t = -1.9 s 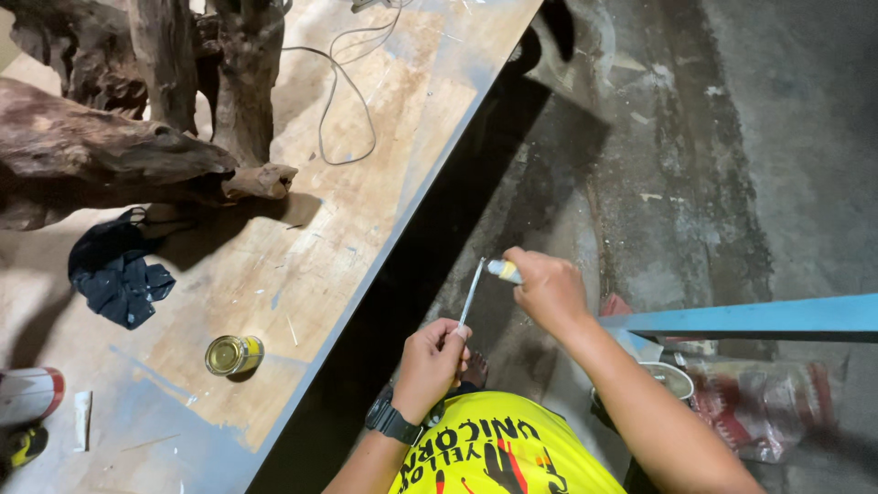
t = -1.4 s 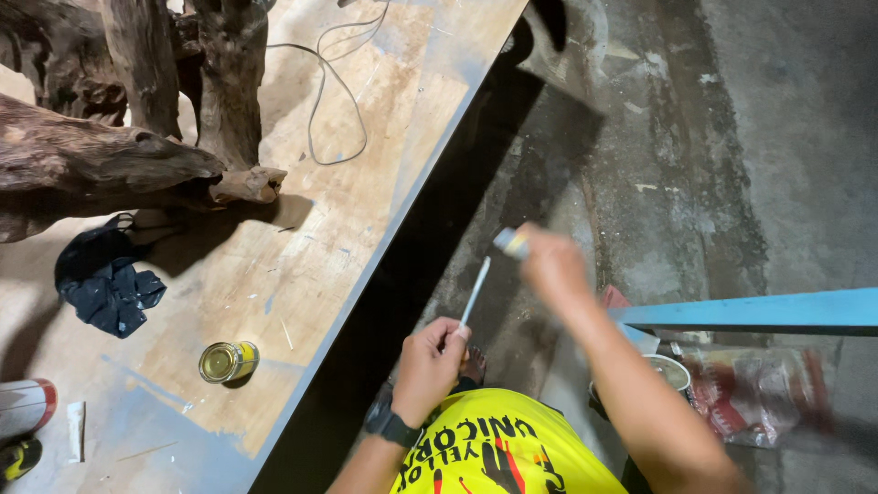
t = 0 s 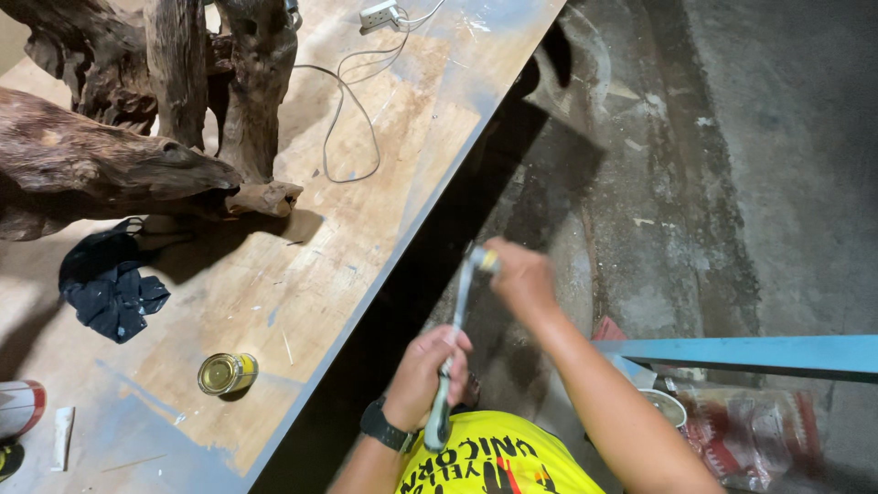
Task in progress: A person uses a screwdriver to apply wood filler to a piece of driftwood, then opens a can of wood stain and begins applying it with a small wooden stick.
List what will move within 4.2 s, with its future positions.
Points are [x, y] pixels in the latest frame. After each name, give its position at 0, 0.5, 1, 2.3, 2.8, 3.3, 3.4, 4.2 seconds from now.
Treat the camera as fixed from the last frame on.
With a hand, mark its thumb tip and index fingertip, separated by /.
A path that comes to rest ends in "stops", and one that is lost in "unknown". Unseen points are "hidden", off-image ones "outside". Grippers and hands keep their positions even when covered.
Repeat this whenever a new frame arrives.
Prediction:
flathead screwdriver with green handle: [450, 354] [455, 360] [468, 379] [448, 366] [455, 368] [460, 357] [464, 356] [466, 360]
yellow and gray utility knife: [490, 261] [501, 280] [531, 242] [520, 275] [510, 282] [523, 276] [518, 281] [506, 294]
left hand: [459, 337]/[472, 353] [462, 338]/[473, 355] [474, 358]/[484, 380] [454, 346]/[466, 361] [465, 347]/[474, 364] [467, 341]/[481, 356] stops
right hand: [507, 269]/[489, 252] [519, 289]/[495, 268] [543, 258]/[524, 239] [537, 284]/[512, 259] [532, 288]/[509, 268] [543, 288]/[517, 264] [540, 292]/[514, 268] [527, 303]/[502, 281]

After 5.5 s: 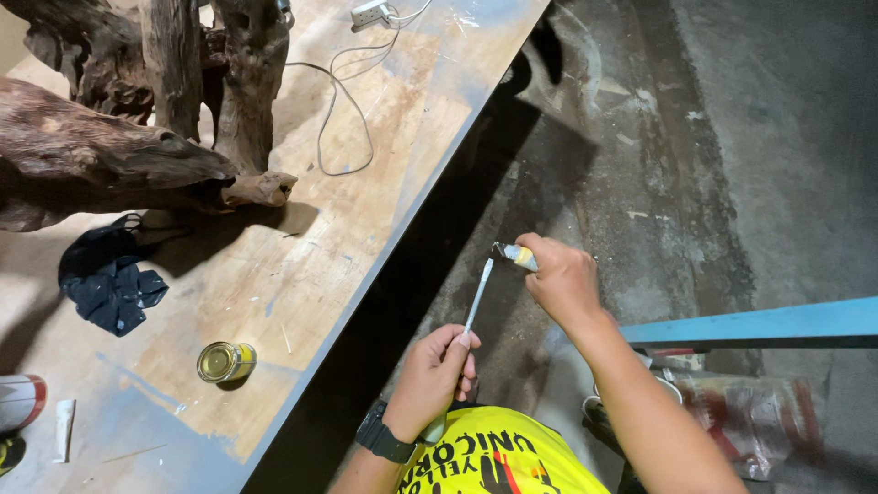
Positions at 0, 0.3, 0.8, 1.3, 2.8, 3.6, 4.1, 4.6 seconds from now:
yellow and gray utility knife: [524, 257] [511, 270] [503, 281] [500, 272] [553, 232] [497, 275] [496, 288] [497, 290]
left hand: [468, 337]/[481, 350] [464, 334]/[477, 344] [461, 331]/[476, 337] [458, 328]/[473, 332] [462, 343]/[476, 351] stops
right hand: [540, 273]/[518, 249] [535, 282]/[510, 258] [527, 294]/[503, 269] [518, 278]/[504, 262] [561, 256]/[552, 240] [521, 278]/[504, 261] [519, 296]/[499, 277] [520, 299]/[497, 275]

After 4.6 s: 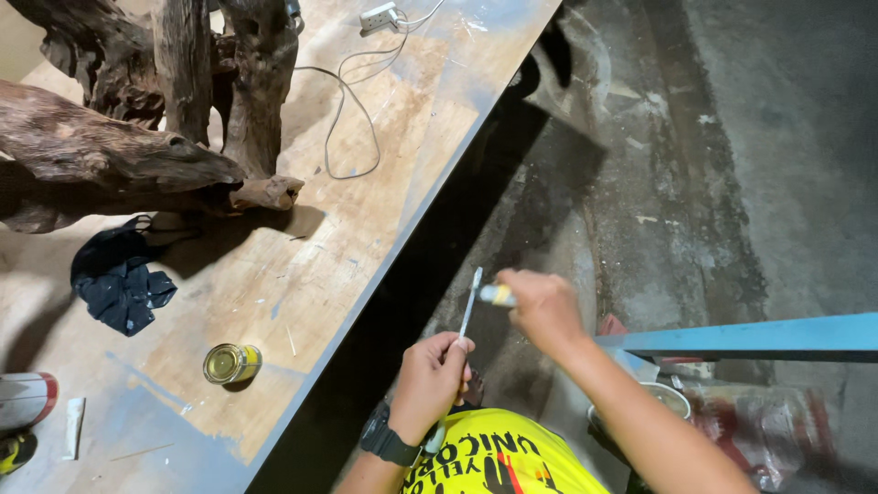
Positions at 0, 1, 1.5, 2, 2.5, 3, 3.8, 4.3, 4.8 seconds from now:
yellow and gray utility knife: [502, 295] [504, 287] [516, 268] [507, 283] [505, 288] [509, 286] [503, 285] [496, 295] [499, 293]
right hand: [525, 304]/[503, 280] [523, 296]/[508, 278] [534, 286]/[517, 265] [530, 286]/[513, 270] [527, 287]/[509, 274] [533, 296]/[514, 273] [523, 295]/[506, 276] [517, 307]/[498, 284] [519, 305]/[501, 282]

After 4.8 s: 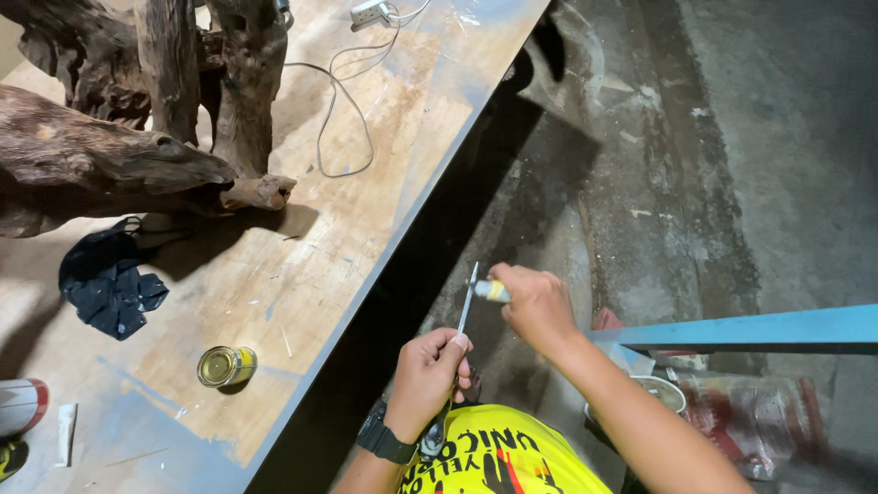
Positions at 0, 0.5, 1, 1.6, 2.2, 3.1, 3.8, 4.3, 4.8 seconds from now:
yellow and gray utility knife: [495, 291] [500, 283] [494, 294] [500, 295] [496, 286] [502, 274] [514, 257] [491, 263] [484, 278]
left hand: [466, 339]/[473, 358] [464, 341]/[473, 359] [461, 346]/[472, 364] [463, 341]/[473, 359] [462, 342]/[471, 362] [450, 335]/[464, 344] stops
right hand: [516, 303]/[498, 280] [522, 297]/[508, 278] [519, 305]/[509, 290] [518, 309]/[496, 288] [518, 294]/[501, 278] [518, 288]/[498, 270] [528, 274]/[510, 259] [514, 271]/[498, 256] [512, 290]/[495, 271]

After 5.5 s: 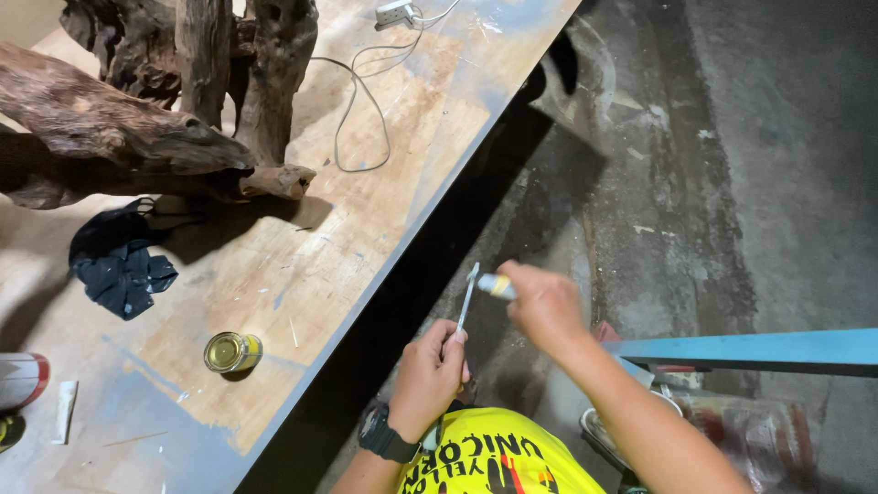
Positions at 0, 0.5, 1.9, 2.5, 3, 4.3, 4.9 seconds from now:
flathead screwdriver with green handle: [453, 351] [451, 355] [190, 470] outside [177, 442] [314, 315] [287, 306]
yellow and gray utility knife: [499, 287] [527, 262] [246, 413] [181, 398] [165, 384] stops
small yellow can with gold lid: [232, 353] [232, 353] [232, 353] [232, 353] [232, 353] [250, 347] [249, 347]
left hand: [463, 336]/[470, 353] [460, 342]/[465, 351] [198, 440]/[202, 438] outside [137, 423]/[147, 410] [271, 362]/[230, 330] [276, 356]/[235, 341]
right hand: [523, 299]/[506, 282] [542, 281]/[528, 264] [224, 432]/[231, 430] [165, 414]/[162, 392] [174, 452]/[164, 429] [333, 321]/[314, 316] [308, 305]/[312, 305]

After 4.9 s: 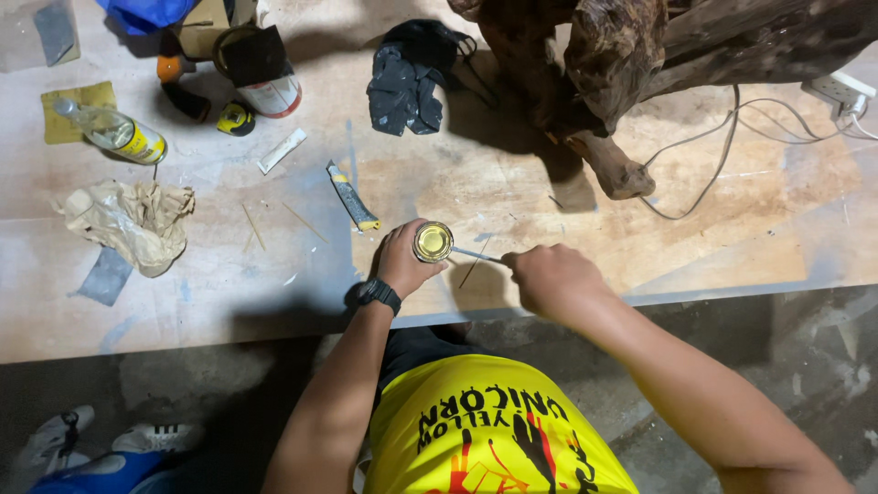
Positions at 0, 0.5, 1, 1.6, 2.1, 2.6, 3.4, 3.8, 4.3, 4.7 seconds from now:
flathead screwdriver with green handle: [508, 263] [508, 271] [496, 270] [512, 289] [505, 280] [509, 288] [514, 292] [514, 279] [512, 271] [511, 269]
right hand: [527, 286]/[523, 283] [528, 288]/[510, 270] [502, 284]/[483, 263] [528, 313]/[515, 285] [512, 293]/[503, 278] [518, 302]/[510, 285] [515, 309]/[503, 283] [524, 296]/[514, 274] [523, 282]/[512, 264] [521, 279]/[517, 284]

